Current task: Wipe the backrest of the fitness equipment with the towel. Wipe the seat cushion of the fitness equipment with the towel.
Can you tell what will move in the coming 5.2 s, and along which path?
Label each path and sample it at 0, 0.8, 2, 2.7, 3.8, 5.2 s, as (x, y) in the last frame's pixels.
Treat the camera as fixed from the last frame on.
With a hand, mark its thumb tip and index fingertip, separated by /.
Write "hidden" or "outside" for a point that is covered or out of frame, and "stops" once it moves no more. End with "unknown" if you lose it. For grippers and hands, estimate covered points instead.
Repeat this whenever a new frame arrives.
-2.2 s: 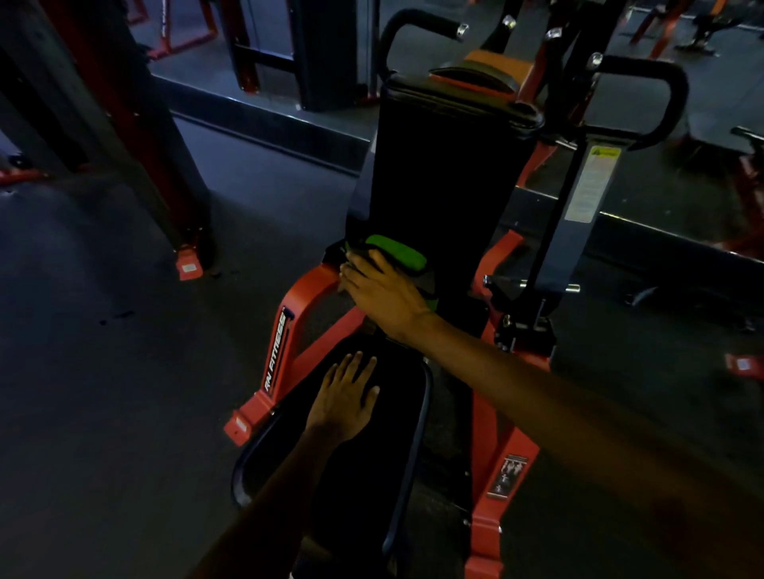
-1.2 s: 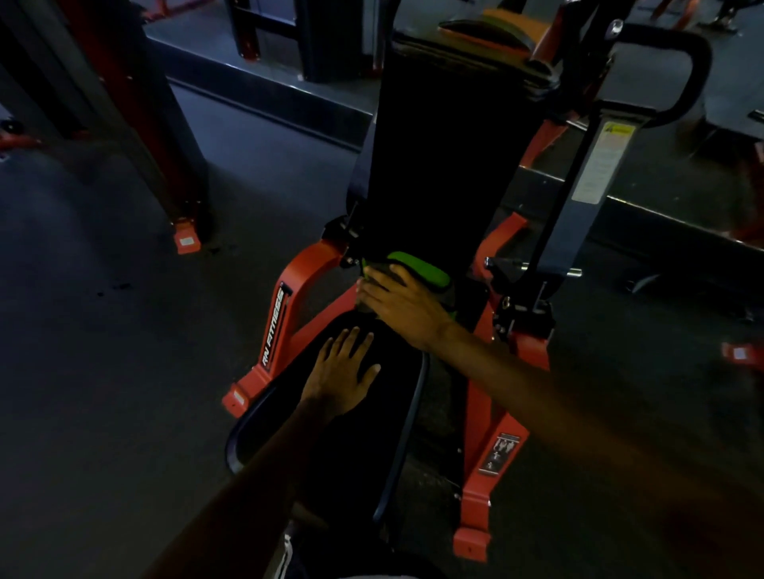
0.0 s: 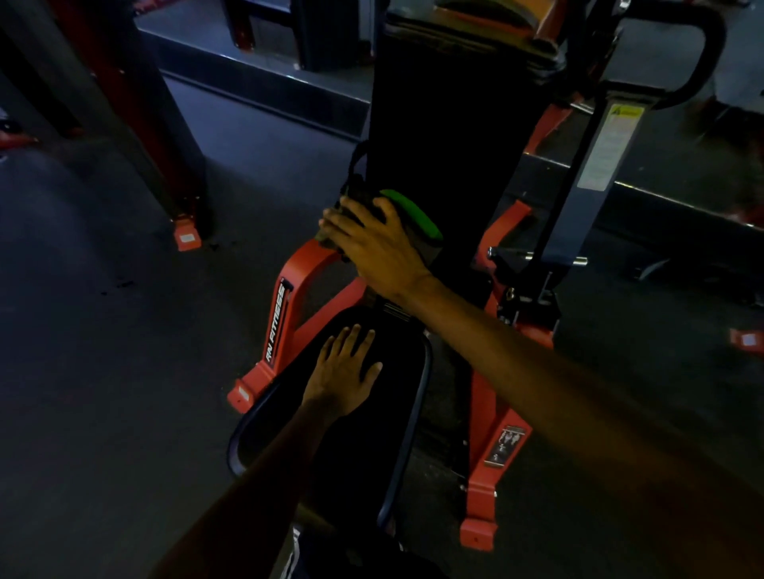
green and dark gray towel: (388, 227) (404, 195) (427, 184) (484, 246) outside hidden
left hand: (377, 363)/(368, 332) (376, 362)/(368, 329) (376, 363)/(368, 335) (381, 363)/(369, 339) (653, 372)/(616, 379) unknown
right hand: (355, 253)/(324, 237) (383, 224)/(352, 199) (417, 218)/(371, 186) (471, 272)/(424, 244) outside unknown

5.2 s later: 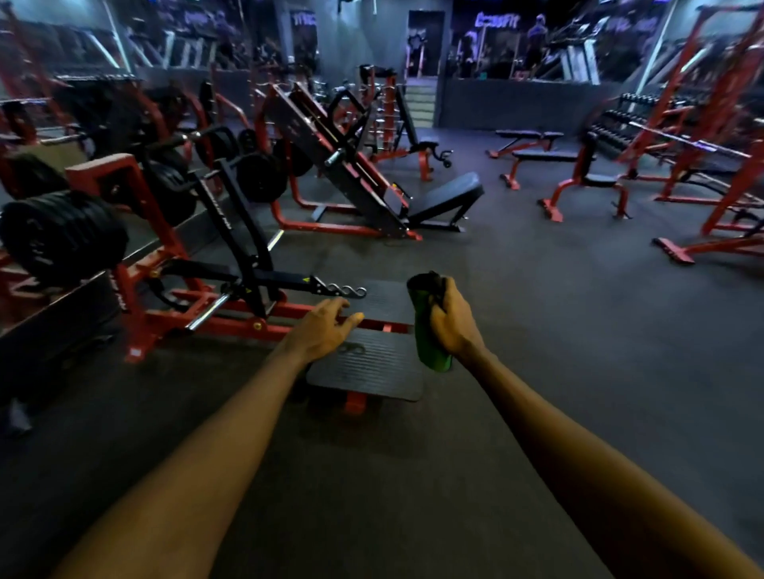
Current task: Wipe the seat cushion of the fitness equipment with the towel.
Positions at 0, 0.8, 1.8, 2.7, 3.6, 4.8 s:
green and dark gray towel: (430, 320) (482, 249) (529, 205) (531, 171) (505, 144) (485, 136)
left hand: (359, 317)/(349, 310) (415, 234)/(410, 237) (474, 195)/(469, 200) (480, 169)/(476, 173) (470, 143)/(467, 147) (462, 133)/(460, 137)
right hand: (435, 301)/(428, 288) (487, 236)/(485, 229) (532, 195)/(530, 191) (533, 163)/(530, 159) (507, 139)/(505, 137) (486, 132)/(484, 130)

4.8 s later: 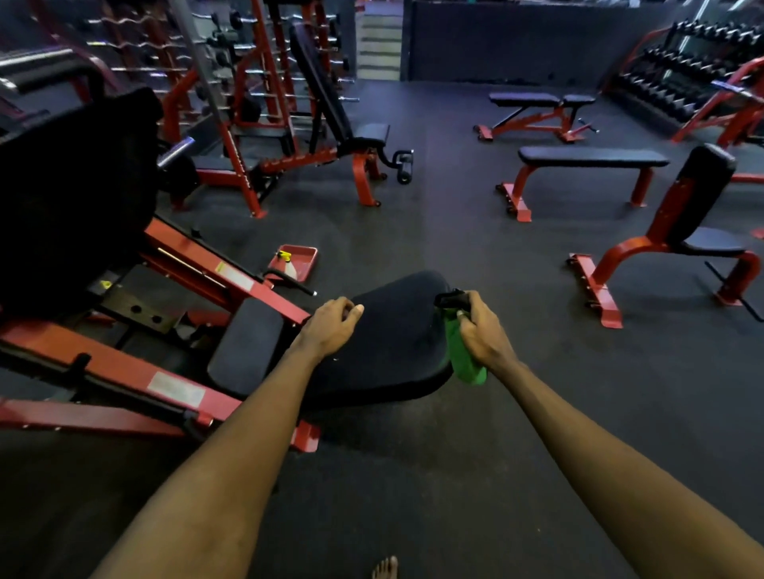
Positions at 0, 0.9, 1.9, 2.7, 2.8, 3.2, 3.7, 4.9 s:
green and dark gray towel: (460, 337) (432, 250) (403, 259) (429, 328) (426, 331) (408, 346) (406, 360) (420, 361)
left hand: (358, 308)/(352, 314) (367, 254)/(361, 264) (373, 288)/(373, 299) (422, 362)/(410, 372) (425, 362)/(412, 372) (425, 363)/(413, 372) (425, 373)/(412, 385) (425, 379)/(412, 387)
right hand: (463, 314)/(454, 302) (430, 236)/(422, 231) (399, 256)/(388, 258) (429, 342)/(412, 345) (425, 346)/(409, 350) (402, 357)/(390, 358) (399, 374)/(392, 376) (411, 377)/(403, 378)

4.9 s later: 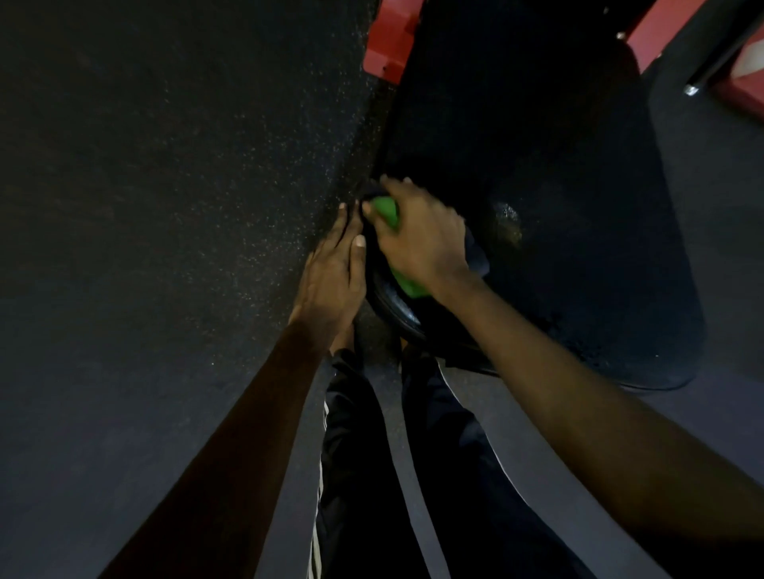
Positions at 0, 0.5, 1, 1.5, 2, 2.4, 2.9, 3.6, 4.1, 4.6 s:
green and dark gray towel: (415, 241) (437, 270) (421, 190) (430, 139) (481, 188) (551, 280) (506, 318) (544, 321) (532, 219) (486, 190)
left hand: (358, 237)/(355, 203) (359, 238)/(350, 206) (376, 221)/(361, 191) (389, 216)/(380, 180) (394, 219)/(393, 183) (395, 218)/(392, 181) (406, 218)/(392, 179) stops
right hand: (370, 199)/(381, 184) (384, 249)/(392, 210) (383, 169)/(399, 158) (396, 111)/(412, 112) (442, 150)/(461, 160) (525, 236)/(547, 236) (460, 285)/(471, 253) (523, 288)/(539, 263) (507, 180)/(521, 190) (455, 149)/(468, 148)

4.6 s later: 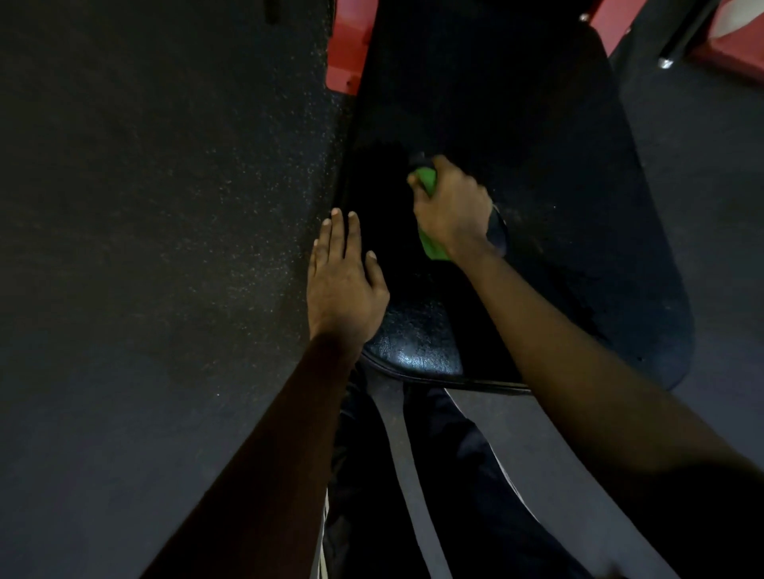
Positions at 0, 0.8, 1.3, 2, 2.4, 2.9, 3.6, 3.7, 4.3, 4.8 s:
green and dark gray towel: (448, 211) (391, 161) (386, 152) (392, 147) (467, 204) (479, 224) (590, 305) (568, 301) (588, 334) (602, 357)
left hand: (367, 254)/(346, 216) (367, 253)/(345, 215) (366, 253)/(344, 215) (366, 253)/(344, 213) (366, 252)/(345, 214) (367, 252)/(345, 214) (367, 252)/(346, 213) (368, 252)/(346, 213) (480, 297)/(470, 258) (473, 302)/(462, 266)
right hand: (410, 175)/(425, 171) (353, 144)/(368, 132) (344, 129)/(364, 110) (365, 140)/(383, 126) (447, 186)/(464, 175) (459, 210)/(472, 196) (570, 281)/(587, 272) (555, 273)/(575, 269) (573, 314)/(592, 291) (596, 347)/(610, 309)

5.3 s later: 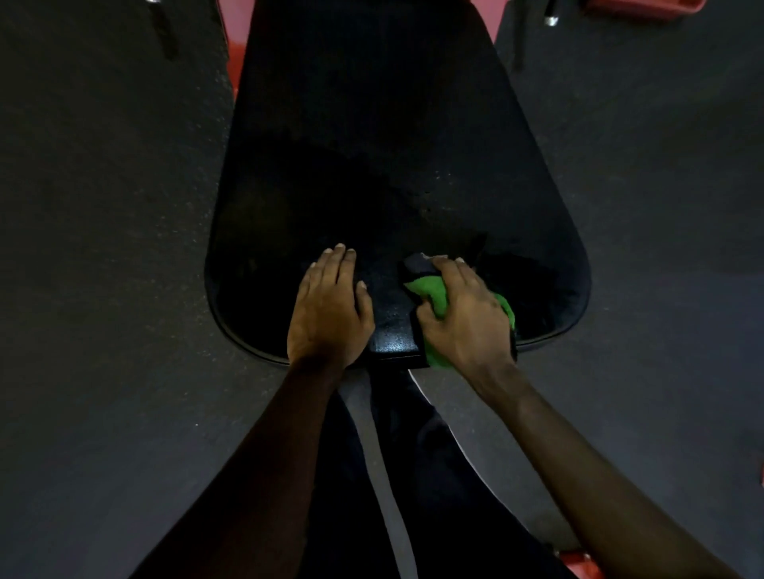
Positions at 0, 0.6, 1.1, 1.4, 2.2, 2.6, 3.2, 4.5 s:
green and dark gray towel: (456, 312) (524, 303) (507, 253) (535, 285) (484, 200) (429, 222) (313, 269) (281, 320)
left hand: (358, 284)/(345, 252) (358, 283)/(345, 252) (358, 283)/(345, 251) (358, 283)/(345, 250) (351, 282)/(342, 248) (357, 282)/(344, 250) (243, 309)/(203, 286) (235, 311)/(200, 286)
right hand: (425, 302)/(434, 262) (497, 282)/(507, 259) (478, 234)/(494, 227) (516, 270)/(526, 251) (464, 187)/(477, 171) (401, 215)/(411, 190) (258, 257)/(270, 230) (230, 311)/(237, 281)

